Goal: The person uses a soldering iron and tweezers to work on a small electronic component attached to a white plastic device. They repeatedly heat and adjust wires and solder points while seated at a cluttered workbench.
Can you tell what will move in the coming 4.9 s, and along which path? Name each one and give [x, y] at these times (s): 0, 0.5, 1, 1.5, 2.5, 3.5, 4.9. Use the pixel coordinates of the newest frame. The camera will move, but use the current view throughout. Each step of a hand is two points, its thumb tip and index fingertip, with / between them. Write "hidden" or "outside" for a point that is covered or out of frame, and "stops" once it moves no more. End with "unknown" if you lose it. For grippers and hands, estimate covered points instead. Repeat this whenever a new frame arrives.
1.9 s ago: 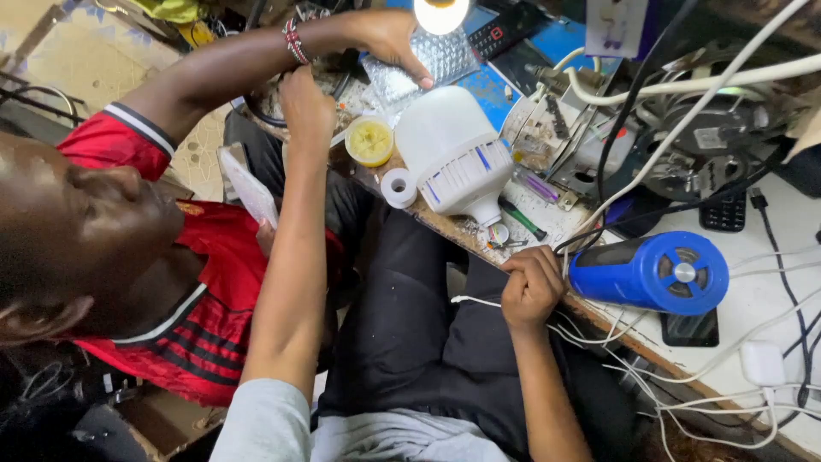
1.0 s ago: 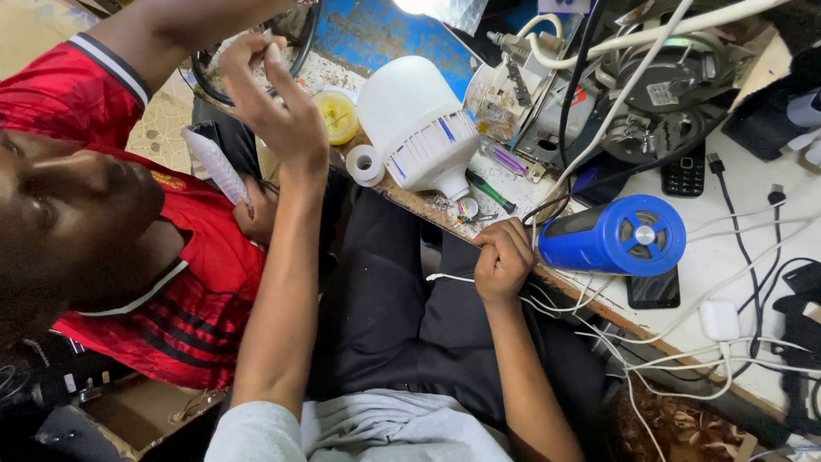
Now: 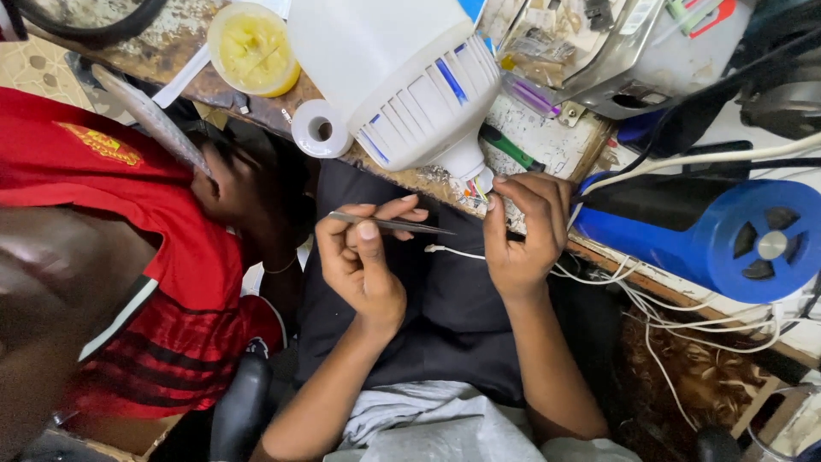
metal tweezers: [390, 223] [380, 204] [392, 202] [393, 197] [397, 202] [389, 206] [380, 209]
left hand: [364, 227]/[370, 212] [356, 212]/[353, 203] [372, 208]/[367, 197] [378, 205]/[368, 193] [381, 209]/[373, 203] [367, 215]/[358, 208] [368, 214]/[359, 207]
right hand: [498, 191]/[497, 180] [496, 190]/[493, 182] [495, 189]/[491, 180] [496, 187]/[488, 179] [505, 190]/[509, 174] [456, 201]/[475, 202] [481, 199]/[485, 200]

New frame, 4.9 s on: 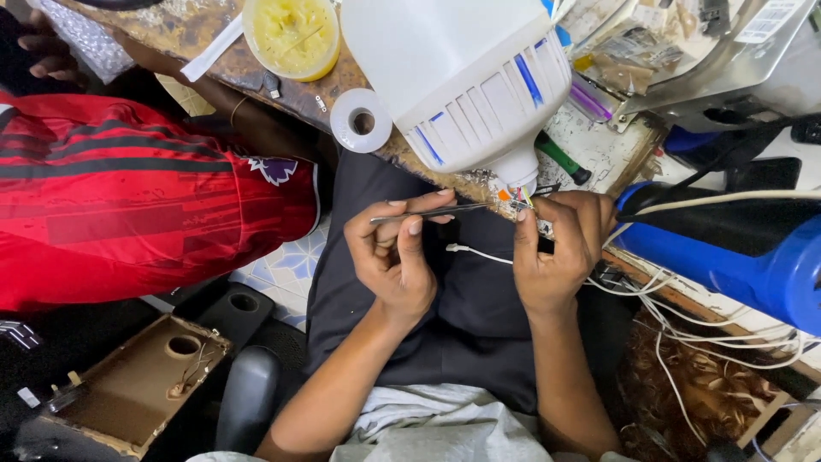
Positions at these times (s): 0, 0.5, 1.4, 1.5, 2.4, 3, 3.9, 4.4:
metal tweezers: [426, 213] [426, 212] [454, 238] [454, 236] [468, 234] [471, 235] [450, 216] [446, 210]
left hand: [414, 219]/[403, 209] [412, 219]/[403, 208] [448, 249]/[444, 238] [444, 250]/[437, 238] [463, 243]/[460, 235] [462, 244]/[459, 238] [430, 221]/[419, 213] [419, 216]/[407, 205]
right hand: [527, 205]/[529, 206] [505, 204]/[511, 209] [535, 219]/[533, 215] [535, 220]/[534, 214] [538, 218]/[536, 214] [545, 218]/[541, 212] [504, 202]/[519, 209] [511, 198]/[517, 211]

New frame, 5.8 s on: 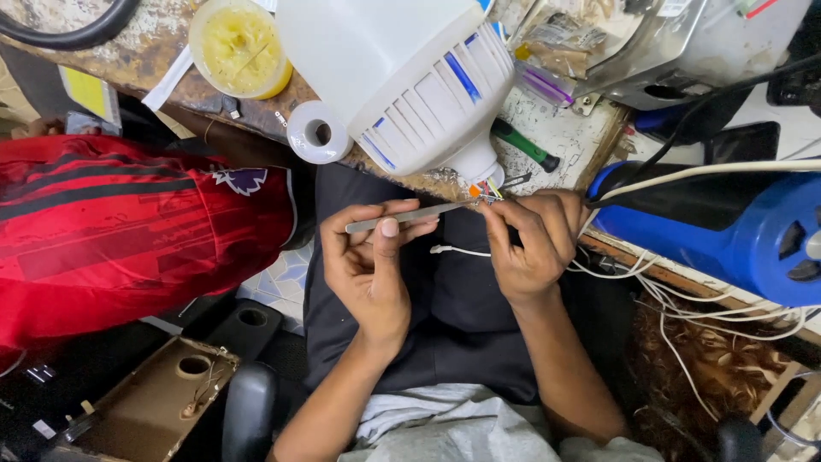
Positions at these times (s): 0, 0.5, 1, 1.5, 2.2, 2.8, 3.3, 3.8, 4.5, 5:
metal tweezers: [410, 216] [415, 213] [411, 216] [414, 216] [415, 214] [412, 229] [404, 221] [412, 236] stops
left hand: [383, 223]/[373, 214] [392, 219]/[392, 209] [386, 221]/[387, 210] [388, 222]/[391, 212] [396, 217]/[394, 212] [462, 220]/[460, 205] [450, 211]/[449, 206] [449, 215]/[457, 215] [452, 223]/[459, 218] [451, 223]/[457, 220]

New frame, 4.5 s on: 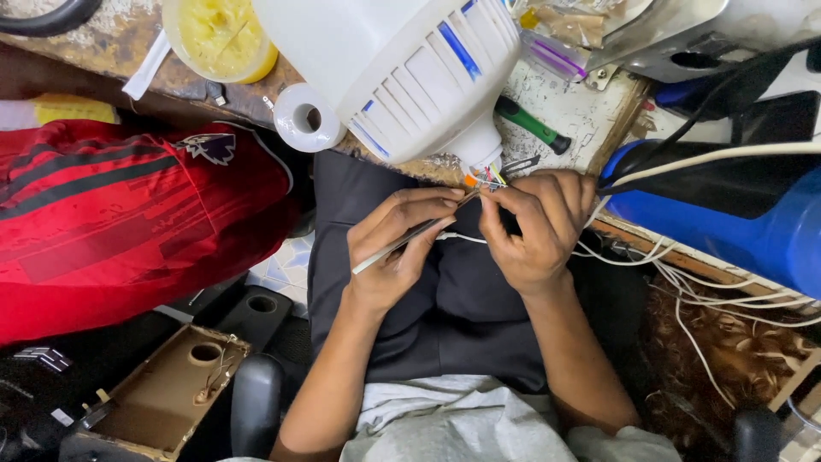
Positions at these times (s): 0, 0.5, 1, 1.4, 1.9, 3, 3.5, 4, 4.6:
metal tweezers: [414, 232] [414, 233] [413, 238] [419, 246] [413, 244] [416, 251] [416, 253] [413, 246] [415, 243]
soldering iron: hidden hidden hidden hidden hidden hidden hidden [653, 370] [621, 292]
left hand: [453, 214]/[461, 209] [452, 214]/[459, 211] [452, 214]/[461, 215] [453, 212]/[471, 224] [452, 211]/[466, 217] [451, 236]/[461, 240] [450, 234]/[463, 239] [437, 229]/[456, 223] [436, 221]/[459, 218]
right hand: [486, 183]/[491, 191] [489, 181]/[492, 191] [494, 192]/[489, 189] [516, 192]/[502, 184] [527, 207]/[514, 191] unknown

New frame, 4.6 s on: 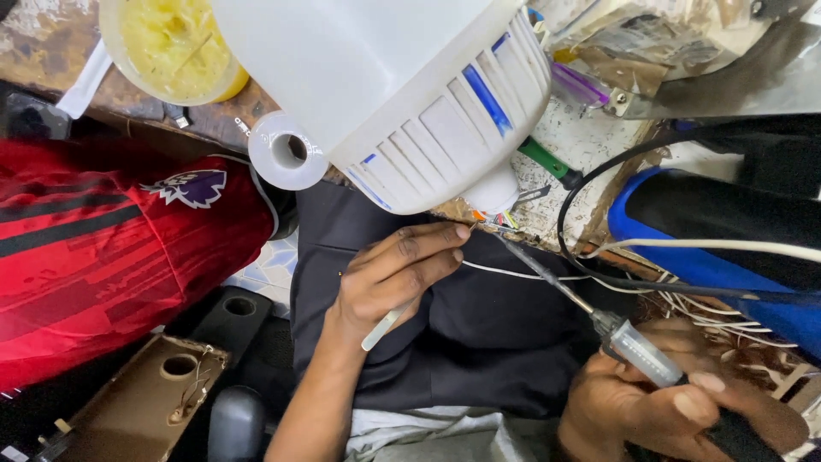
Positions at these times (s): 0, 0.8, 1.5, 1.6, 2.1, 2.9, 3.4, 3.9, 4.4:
metal tweezers: [413, 291] [425, 295] [425, 298] stops
soldering iron: [630, 344] [620, 324] [629, 332] [636, 343] [643, 380] [612, 348] [604, 329] stops
left hand: [437, 270]/[460, 260] [450, 269]/[464, 257] [447, 273]/[465, 258] [451, 273]/[464, 259] [444, 276]/[460, 260] [429, 289]/[463, 262] [433, 290]/[464, 264] [437, 291]/[463, 265] [430, 295]/[464, 265]
right hand: [706, 407]/[753, 383] [687, 376]/[693, 357] [702, 395]/[727, 373] [716, 413]/[780, 369] [675, 425]/[705, 395] [678, 381]/[681, 373] [658, 350]/[676, 355] [659, 346]/[672, 352] [668, 362]/[680, 359]

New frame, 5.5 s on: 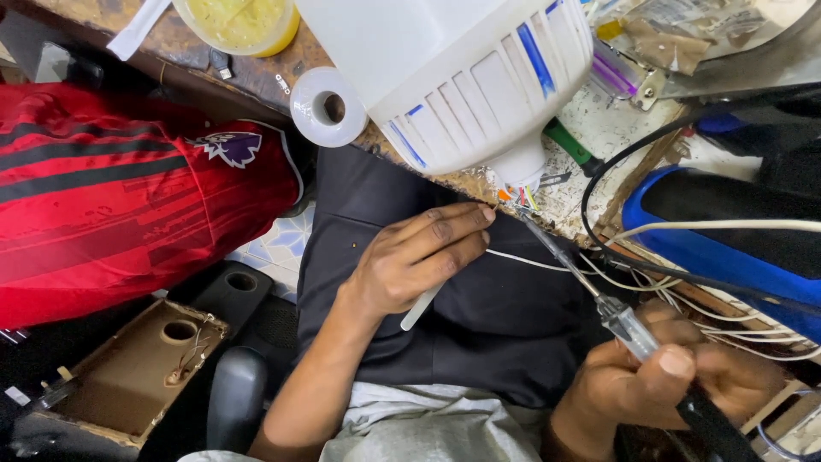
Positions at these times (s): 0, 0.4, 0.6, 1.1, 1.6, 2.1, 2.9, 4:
metal tweezers: [446, 271] [447, 272] [446, 273] [449, 273] [448, 273] [447, 273] [436, 262] [461, 251]
soldering iron: [626, 327] [683, 438] [602, 403] [595, 330] [594, 328] [590, 326] [615, 352] [639, 357]
left hand: [457, 259]/[485, 239] [460, 262]/[489, 241] [453, 266]/[487, 242] [461, 264]/[490, 242] [460, 265]/[489, 243] [460, 264]/[486, 244] [467, 246]/[480, 237] [499, 235]/[516, 223]
right hand: [690, 364]/[687, 365] outside/[664, 425] outside/[630, 431] [633, 363]/[641, 364] [632, 352]/[638, 357] [629, 347]/[634, 354] [672, 395]/[663, 380] [702, 402]/[684, 385]

